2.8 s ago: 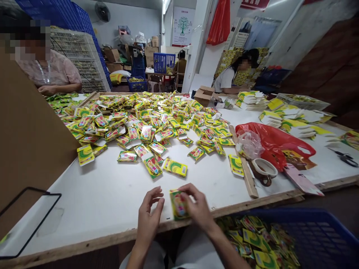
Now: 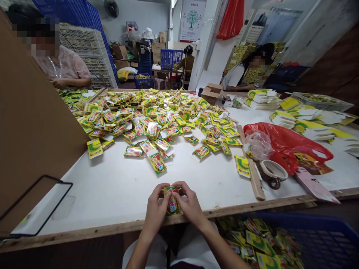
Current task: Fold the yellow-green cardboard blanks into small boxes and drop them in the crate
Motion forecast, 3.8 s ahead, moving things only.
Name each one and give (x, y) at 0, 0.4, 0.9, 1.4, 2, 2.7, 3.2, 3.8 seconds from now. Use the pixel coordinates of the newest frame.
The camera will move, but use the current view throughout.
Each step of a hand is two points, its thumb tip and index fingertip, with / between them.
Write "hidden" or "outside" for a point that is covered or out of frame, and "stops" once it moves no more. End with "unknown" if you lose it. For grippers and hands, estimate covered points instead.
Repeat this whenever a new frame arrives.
yellow-green cardboard box: (157, 164) (157, 164) (157, 164) (157, 164) (156, 164) (162, 187) (166, 193) (166, 197)
left hand: (171, 193)/(171, 187) (172, 193)/(170, 186) (171, 193)/(170, 185) (170, 191)/(168, 184) (160, 188)/(158, 183) (160, 188)/(153, 177) (166, 190)/(161, 178) (166, 193)/(162, 180)
right hand: (174, 192)/(173, 187) (175, 191)/(172, 187) (175, 192)/(172, 187) (244, 206)/(242, 205) (157, 173)/(160, 160) (167, 195)/(169, 180) (172, 191)/(172, 177) (170, 194)/(170, 180)

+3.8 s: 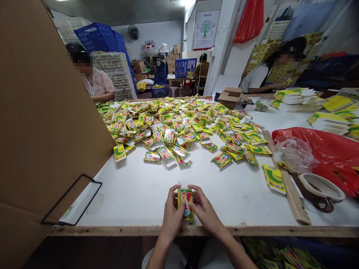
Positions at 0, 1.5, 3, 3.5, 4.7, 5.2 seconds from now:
right hand: (189, 201)/(188, 187) (189, 202)/(188, 189) (188, 202)/(188, 189) (189, 202)/(188, 189) (189, 197)/(187, 197) (189, 195)/(186, 194)

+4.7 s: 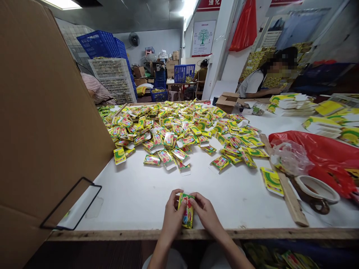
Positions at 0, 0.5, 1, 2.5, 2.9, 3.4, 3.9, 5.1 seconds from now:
yellow-green cardboard box: (220, 163) (220, 163) (220, 163) (220, 163) (220, 163) (220, 163) (220, 163) (209, 179)
left hand: (186, 200)/(183, 193) (186, 199)/(183, 192) (185, 200)/(183, 193) (186, 200)/(183, 195) (185, 200)/(184, 196) (185, 197)/(185, 197) (186, 197)/(187, 200) (185, 197)/(179, 190)
right hand: (189, 199)/(187, 200) (189, 198)/(185, 197) (189, 198)/(185, 197) (191, 196)/(192, 188) (190, 198)/(187, 197) (189, 196)/(187, 197) (189, 198)/(188, 201) (203, 186)/(206, 172)

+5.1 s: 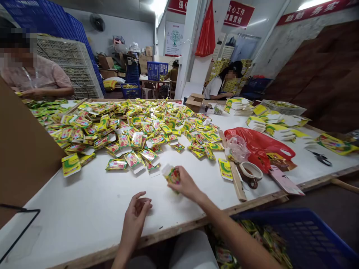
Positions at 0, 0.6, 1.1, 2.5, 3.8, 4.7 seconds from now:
yellow-green cardboard box: (174, 178) (153, 216) (153, 216) (151, 219) (144, 222) (144, 223)
left hand: (150, 202)/(146, 195) (152, 205)/(151, 201) (152, 203)/(152, 201) (149, 203)/(150, 199) (147, 206)/(149, 202) (147, 206)/(149, 203)
right hand: (170, 185)/(173, 171) (156, 204)/(153, 201) (156, 203)/(153, 202) (154, 200)/(152, 201) (154, 205)/(155, 201) (152, 203)/(155, 205)

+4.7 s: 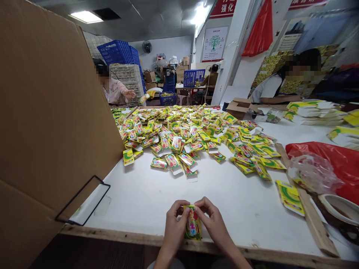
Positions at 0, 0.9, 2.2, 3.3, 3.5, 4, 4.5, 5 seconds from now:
left hand: (190, 208)/(191, 206) (191, 207)/(191, 205) (191, 207)/(192, 207) (191, 208)/(189, 200) (191, 207)/(189, 200) (190, 201)/(191, 205) (196, 214)/(196, 207) (193, 211)/(193, 206)
right hand: (195, 206)/(196, 210) (195, 205)/(197, 208) (195, 206)/(197, 209) (194, 199)/(198, 204) (194, 200)/(198, 205) (194, 200)/(199, 207) (198, 210)/(196, 211) (197, 206)/(198, 209)

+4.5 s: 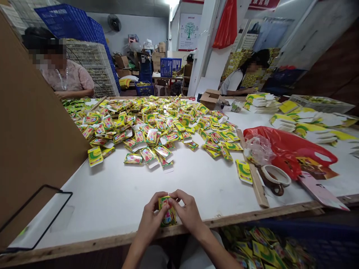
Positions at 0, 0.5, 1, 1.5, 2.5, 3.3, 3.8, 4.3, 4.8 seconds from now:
yellow-green cardboard box: (167, 210) (167, 210) (166, 211) (166, 211) (168, 213) (238, 233) hidden hidden hidden
yellow-green cardboard box: (163, 151) (163, 151) (163, 151) (163, 151) (163, 151) (163, 151) (163, 151) (166, 171) (162, 212)
left hand: (168, 204)/(169, 197) (166, 202)/(167, 197) (166, 202)/(167, 198) (167, 200)/(168, 198) (169, 201)/(172, 201) (132, 194)/(116, 184) (164, 210)/(167, 204) (157, 205)/(150, 190) (160, 209)/(160, 196)
right hand: (171, 199)/(169, 201) (170, 196)/(171, 198) (171, 197)/(172, 198) (170, 199)/(171, 194) (172, 203)/(171, 197) (226, 212)/(224, 210) (171, 166)/(175, 159) (180, 177)/(170, 165) (166, 201)/(163, 197)

